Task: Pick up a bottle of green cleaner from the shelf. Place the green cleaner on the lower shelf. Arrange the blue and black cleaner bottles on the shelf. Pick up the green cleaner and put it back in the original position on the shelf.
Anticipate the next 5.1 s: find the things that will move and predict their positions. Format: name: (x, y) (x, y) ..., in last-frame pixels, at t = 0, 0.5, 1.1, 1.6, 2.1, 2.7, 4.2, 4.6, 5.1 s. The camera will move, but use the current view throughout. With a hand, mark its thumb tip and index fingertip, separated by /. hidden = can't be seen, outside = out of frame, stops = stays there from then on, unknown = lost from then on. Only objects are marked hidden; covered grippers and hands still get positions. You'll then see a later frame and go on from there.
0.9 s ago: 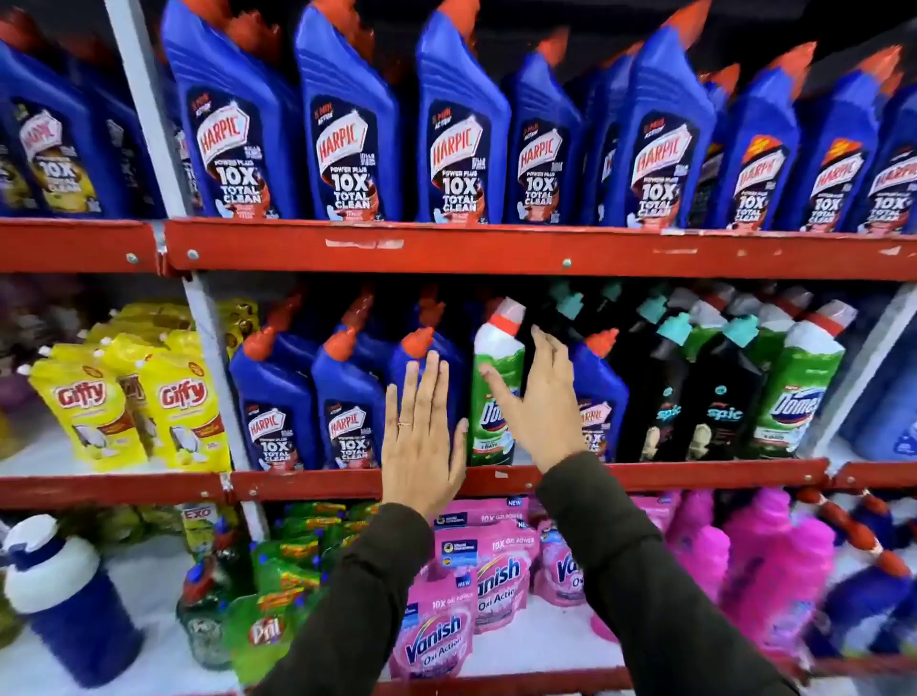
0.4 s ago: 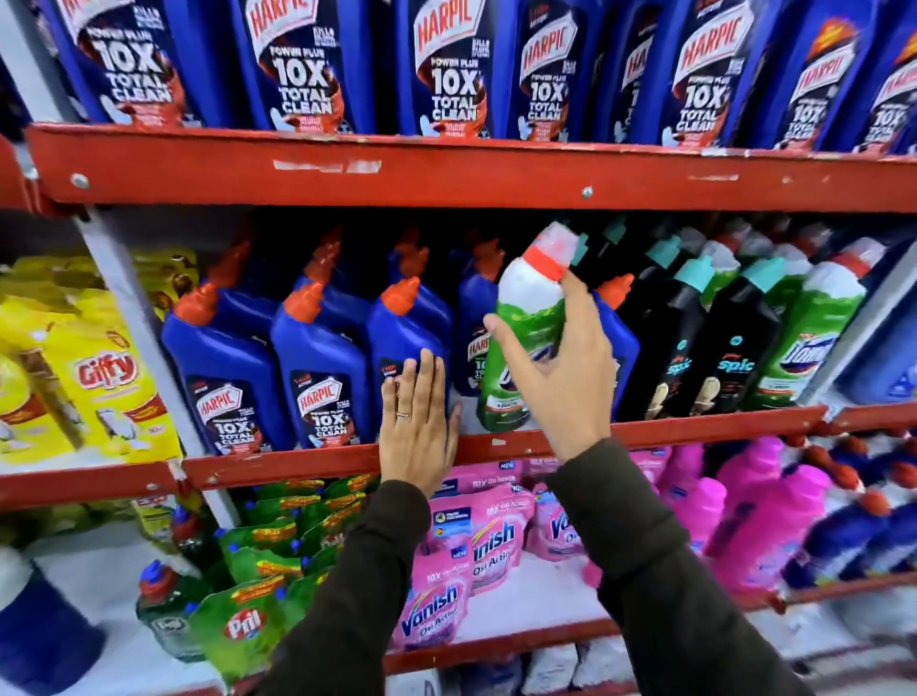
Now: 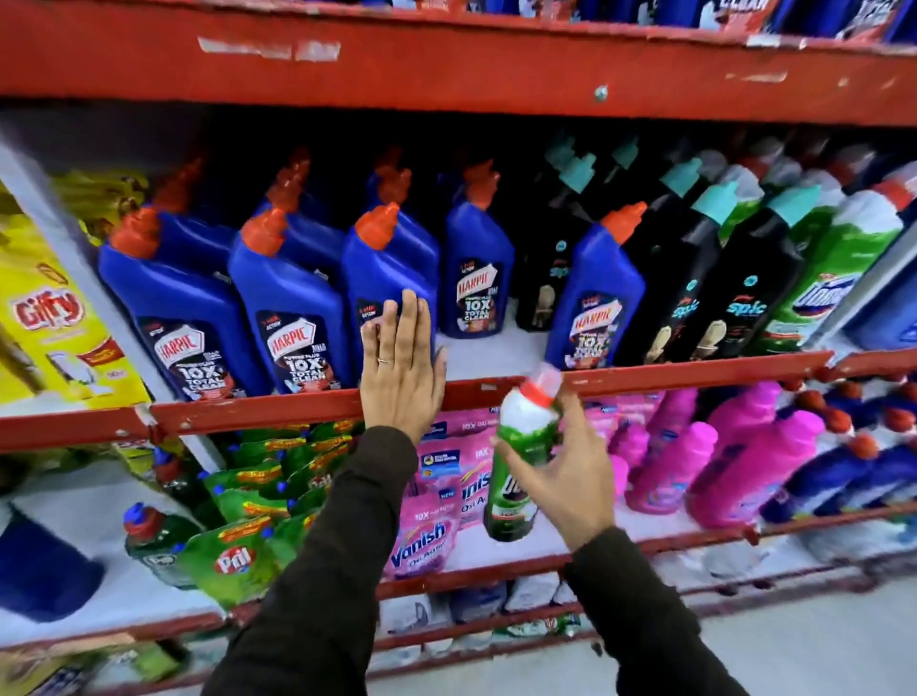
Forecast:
green Domex cleaner bottle: (519, 459) (508, 505) (511, 515) (511, 515) (511, 515) (511, 515) (511, 515) (520, 510) (805, 311)
blue Harpic cleaner bottle: (595, 296) (595, 296) (595, 293) (536, 297) (486, 300) (496, 301) stops
black Spic bottle with teal cap: (745, 284) (745, 284) (745, 284) (745, 284) (745, 284) (736, 284) (591, 290) stops
right hand: (492, 439)/(535, 403) (483, 506)/(524, 475) (576, 308)/(647, 274) (517, 266)/(565, 247) (458, 281)/(517, 244) (758, 220)/(825, 213) (559, 327)/(604, 309) (502, 498)/(538, 472) (802, 267)/(885, 253)

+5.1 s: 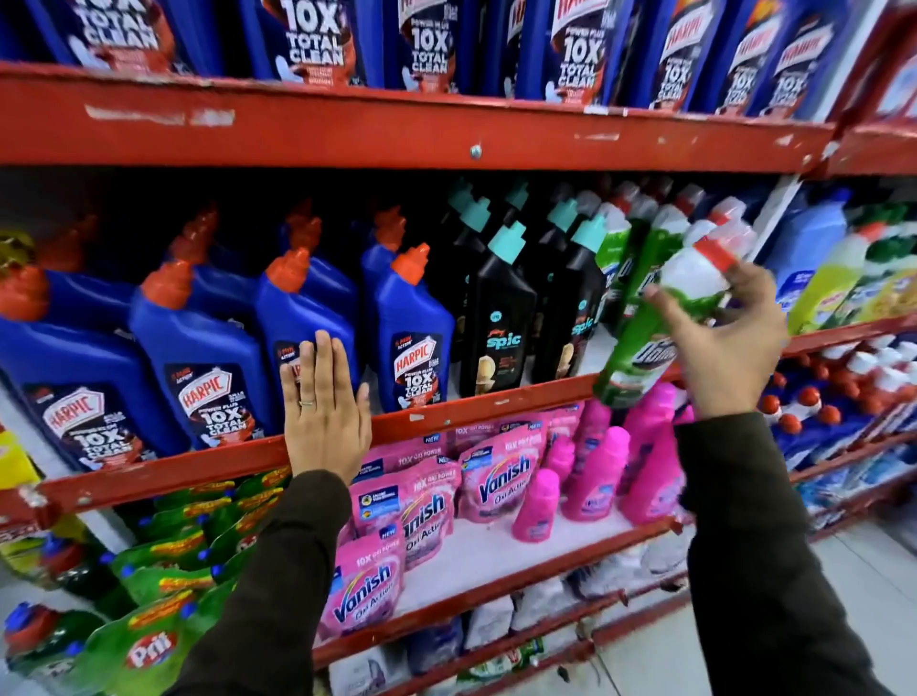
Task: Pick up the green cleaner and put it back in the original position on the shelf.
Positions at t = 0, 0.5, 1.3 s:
green Domex cleaner bottle: (662, 319) (636, 291) (657, 276)
left hand: (357, 380)/(321, 339) (358, 379)/(323, 336) (413, 379)/(373, 322)
right hand: (654, 283)/(713, 269) (619, 260)/(661, 244) (578, 317)/(626, 270)

